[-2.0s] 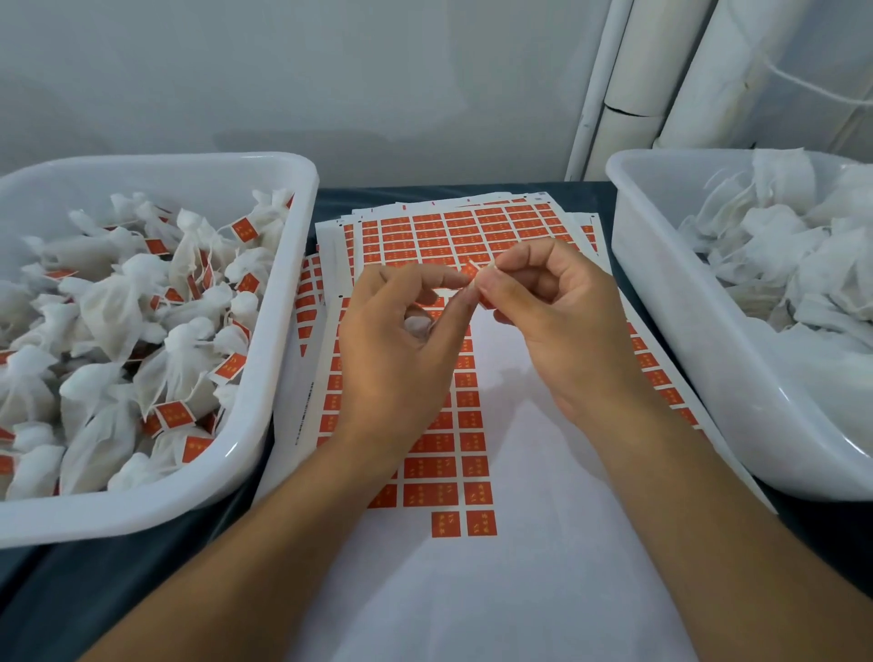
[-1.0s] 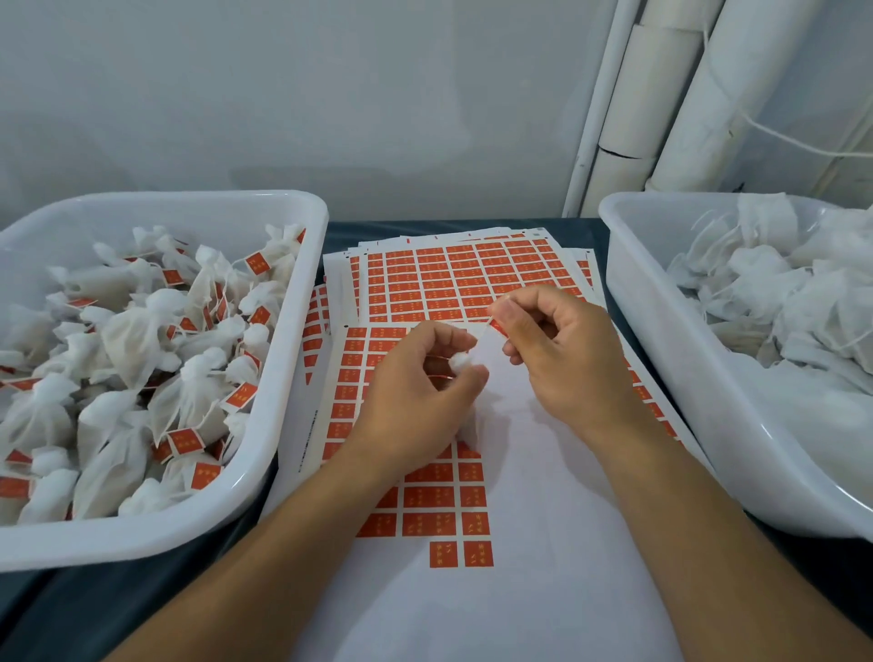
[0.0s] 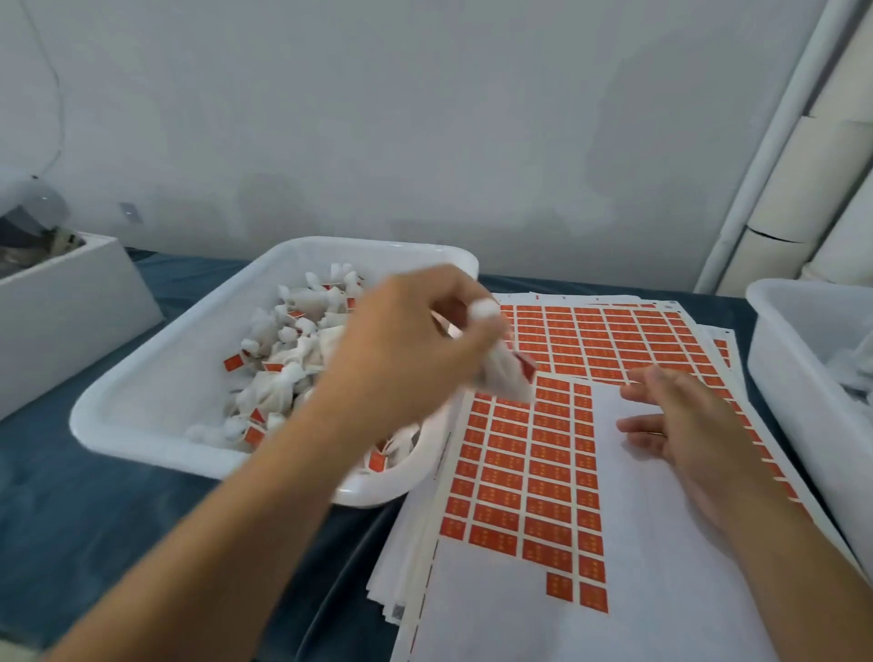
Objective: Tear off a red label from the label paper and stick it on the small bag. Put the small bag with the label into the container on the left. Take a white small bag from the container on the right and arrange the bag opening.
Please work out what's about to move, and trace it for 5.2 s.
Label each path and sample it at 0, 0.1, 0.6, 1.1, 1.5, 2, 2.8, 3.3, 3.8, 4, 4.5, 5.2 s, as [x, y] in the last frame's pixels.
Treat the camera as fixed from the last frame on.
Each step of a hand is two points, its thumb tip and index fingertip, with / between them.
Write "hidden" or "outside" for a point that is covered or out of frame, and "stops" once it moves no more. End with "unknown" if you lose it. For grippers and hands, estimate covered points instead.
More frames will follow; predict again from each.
small white drawstring bag: [499, 360] [422, 311] [353, 303] hidden hidden hidden hidden hidden hidden hidden hidden hidden
small red label: [527, 366] [456, 320] hidden hidden hidden hidden hidden hidden hidden hidden hidden hidden
small white drawstring bag: hidden hidden hidden hidden hidden hidden hidden outside [658, 307] [590, 361] [567, 371] [569, 387]
small white drawstring bag: hidden hidden hidden hidden hidden hidden hidden hidden [666, 380] [599, 421] [576, 432] outside
left hand: [505, 310]/[495, 316] [422, 269]/[420, 273] [345, 286]/[346, 275] [720, 407]/[698, 426] [595, 439]/[577, 451] [583, 435]/[577, 439] [584, 435]/[571, 449] [588, 423]/[575, 438] [590, 369]/[608, 360] [578, 357]/[575, 336] [549, 364]/[544, 357] [538, 364]/[547, 372]
right hand: [659, 358]/[634, 367] [659, 358]/[633, 368] [650, 362]/[630, 372] [656, 377]/[632, 398] [652, 361]/[643, 360] outside outside outside [772, 224]/[691, 276] [662, 308]/[612, 338] [617, 360]/[620, 349] outside

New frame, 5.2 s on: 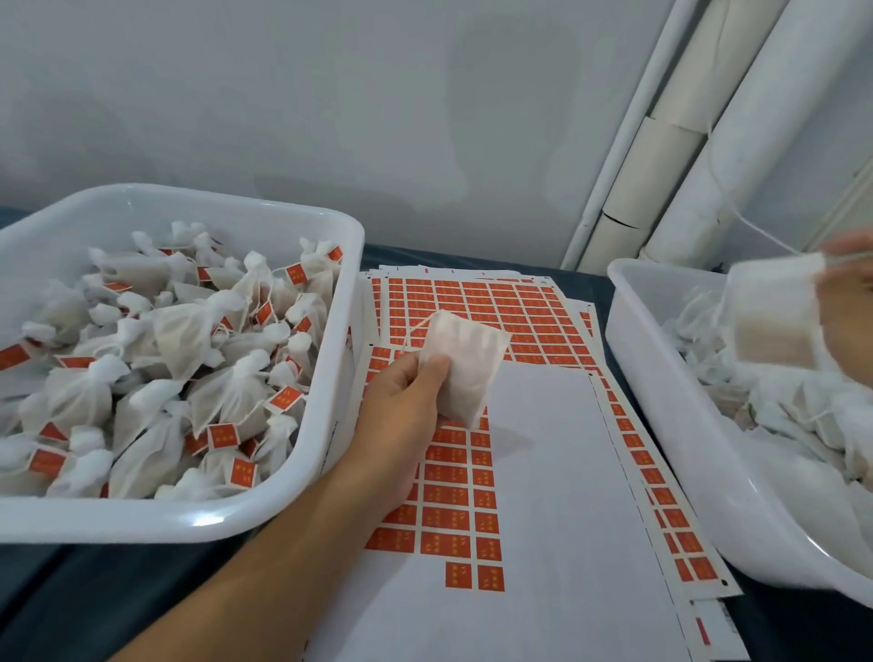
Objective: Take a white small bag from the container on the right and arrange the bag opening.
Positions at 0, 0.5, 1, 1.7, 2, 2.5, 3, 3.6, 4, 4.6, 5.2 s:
small white drawstring bag: [464, 366] [482, 396] [502, 425] [503, 422] [511, 424] [480, 388] [451, 354] [475, 394] [492, 421] [476, 436] [477, 411]
left hand: [432, 343]/[442, 351] [463, 365]/[475, 387] [487, 387]/[489, 403] [502, 371]/[525, 434] [512, 395]/[499, 442] [480, 369]/[522, 398] [449, 341]/[480, 344] [491, 405]/[500, 432] [462, 373]/[494, 407] [457, 372]/[489, 390] [444, 354]/[473, 390]
right hand: [836, 273]/[816, 253] [467, 342]/[460, 312] [517, 332]/[484, 348] [572, 312]/[567, 362] [578, 309]/[550, 363] [547, 322]/[524, 387] [512, 339]/[514, 394] [480, 368]/[474, 412] [486, 374]/[470, 373] [472, 398]/[467, 377] [466, 415]/[453, 383]

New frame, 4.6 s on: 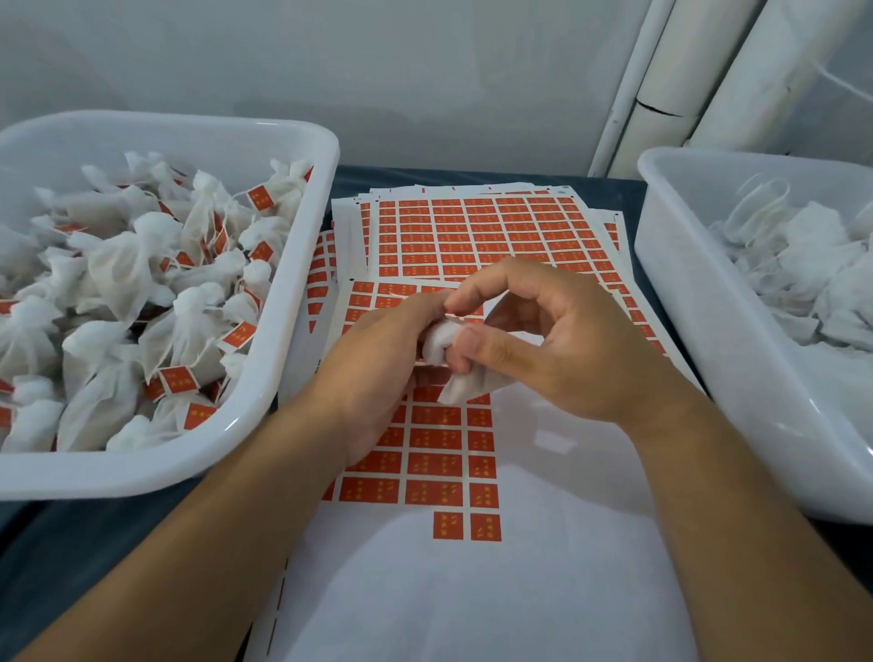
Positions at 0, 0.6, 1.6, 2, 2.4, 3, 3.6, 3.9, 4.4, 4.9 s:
small white drawstring bag: [464, 366] [467, 338] [471, 306] [486, 332] [474, 330] [468, 325] [469, 308] [444, 306] [470, 328] [461, 339]
left hand: [442, 294]/[482, 314] [424, 273]/[466, 315] [465, 275]/[471, 276] [465, 263]/[473, 277] [460, 272]/[461, 268] [453, 263]/[461, 275] [413, 265]/[437, 288] [405, 254]/[434, 267] [392, 239]/[425, 254] [427, 263]/[425, 244]
right hand: [452, 320]/[445, 296] [452, 343]/[436, 306] [474, 268]/[456, 266] [484, 271]/[457, 290] [478, 280]/[441, 291] [471, 271]/[445, 289] [470, 253]/[459, 269] [419, 305]/[440, 272] [417, 341]/[435, 269] [422, 340]/[429, 303]

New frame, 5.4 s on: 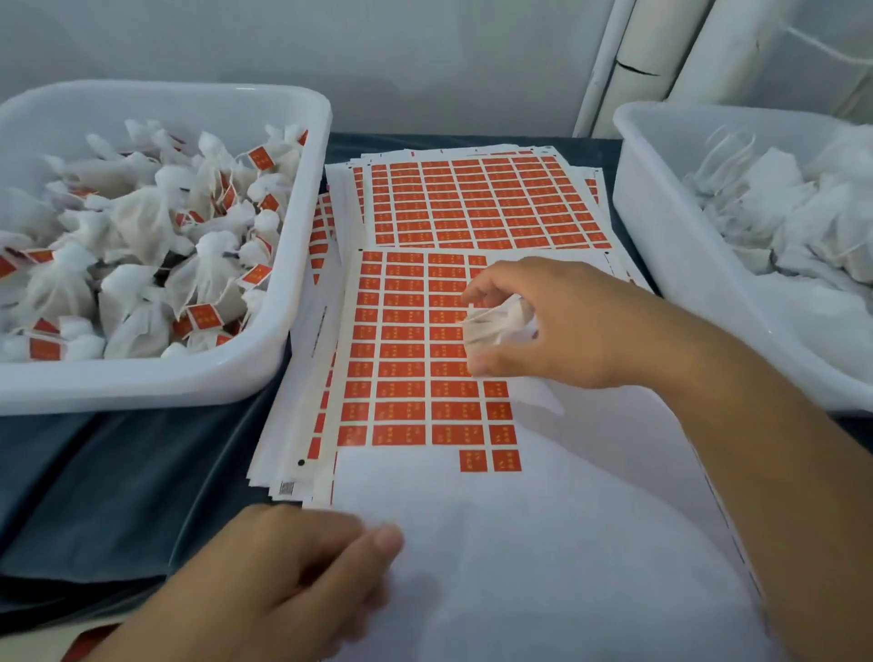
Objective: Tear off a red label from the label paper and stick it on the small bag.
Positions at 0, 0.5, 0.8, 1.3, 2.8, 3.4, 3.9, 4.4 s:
small white drawstring bag: [498, 325] [509, 331] [509, 331] [509, 331] [509, 331] [509, 331] [509, 331] [549, 323]
small red label: [490, 460] [490, 460] [490, 460] [529, 437] [502, 424] [550, 404] [594, 386] [630, 381]
partly used sheet of red labels: [514, 396] [521, 412] [518, 416] [516, 416] hidden hidden [507, 404] [507, 404]
left hand: [397, 521]/[409, 573] [329, 588]/[342, 577] [373, 531]/[400, 443] [420, 431]/[441, 395] unknown
right hand: [458, 363]/[454, 294] [485, 494]/[476, 425] [491, 478]/[481, 429] [515, 478]/[496, 419] [502, 422]/[503, 434] [571, 385]/[565, 407] [639, 363]/[596, 373] [651, 352]/[625, 367]

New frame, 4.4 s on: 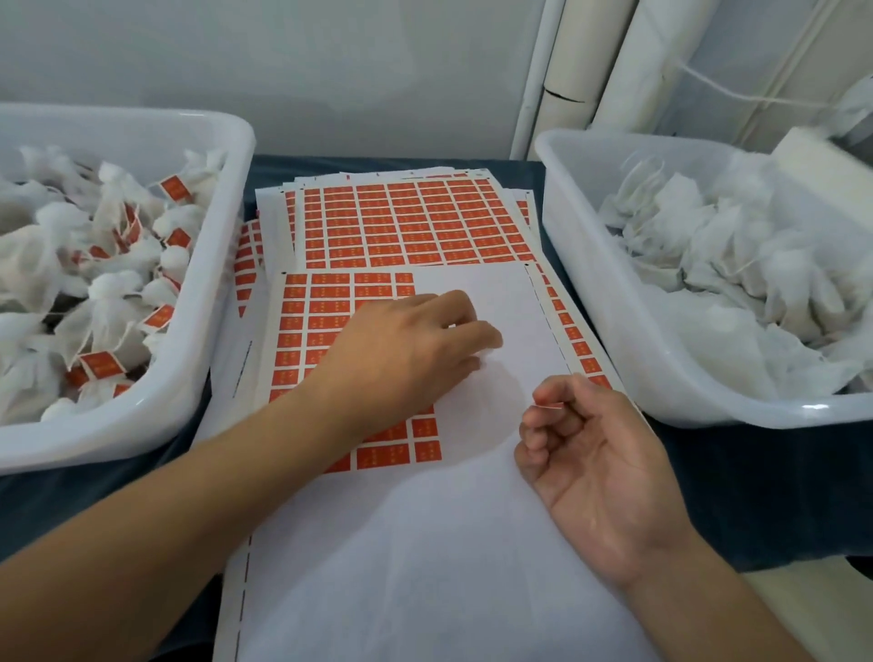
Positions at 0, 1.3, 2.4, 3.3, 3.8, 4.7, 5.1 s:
small white drawstring bag: [477, 349] [369, 327] [372, 352] [376, 355] [378, 349] [378, 366] [378, 365]
small red label: [548, 407] [382, 272] [386, 281] [370, 285] [385, 279] [395, 281] [399, 280]
left hand: [470, 364]/[488, 338] [335, 234]/[360, 236] [362, 246]/[353, 241] [369, 252]/[364, 234] [352, 242]/[385, 226] [382, 264]/[382, 272] [386, 265]/[386, 270]
right hand: [564, 379]/[539, 395] [400, 258]/[390, 237] [403, 269]/[409, 258] [367, 269]/[385, 244] [386, 261]/[391, 269] [402, 263]/[397, 264] [409, 257]/[406, 253]

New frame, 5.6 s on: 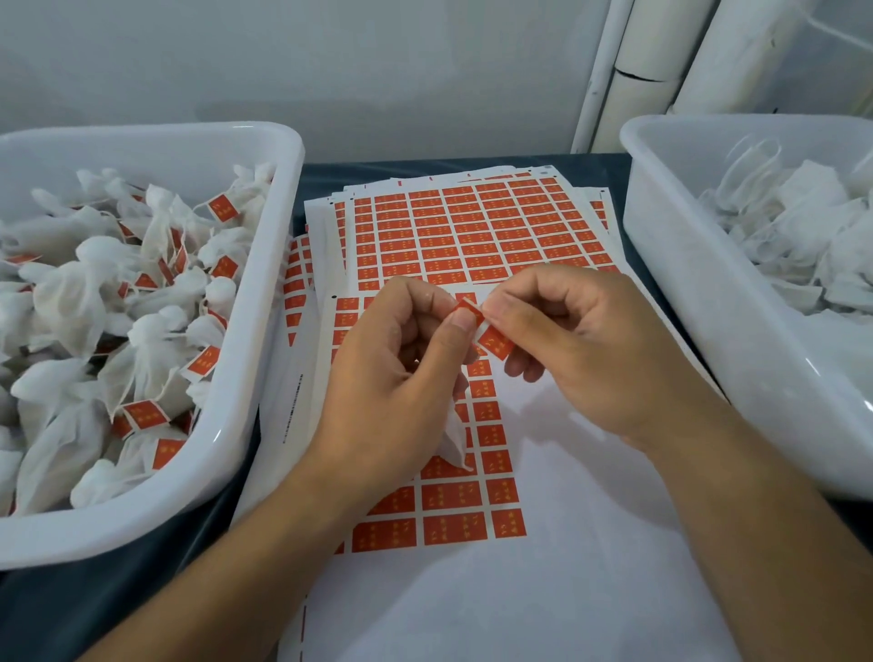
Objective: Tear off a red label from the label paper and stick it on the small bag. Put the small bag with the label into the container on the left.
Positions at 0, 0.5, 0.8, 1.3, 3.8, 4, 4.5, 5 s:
small white drawstring bag: [452, 429] [425, 358] [421, 358] [441, 412] [114, 240] [114, 240] [114, 240] hidden
small red label: [484, 330] [485, 320] [494, 332] [479, 324] [135, 217] stops
left hand: [469, 306]/[471, 319] [472, 299]/[438, 269] [486, 309]/[482, 302] [465, 292]/[480, 311] [393, 277]/[402, 275] [418, 287]/[421, 285] [441, 286]/[434, 286] [438, 291]/[435, 295]
right hand: [488, 298]/[480, 312] [489, 289]/[485, 310] [491, 283]/[486, 302] [487, 293]/[474, 286] [242, 97]/[246, 73] [512, 39]/[514, 35] [776, 226]/[771, 224] [776, 276]/[793, 274]

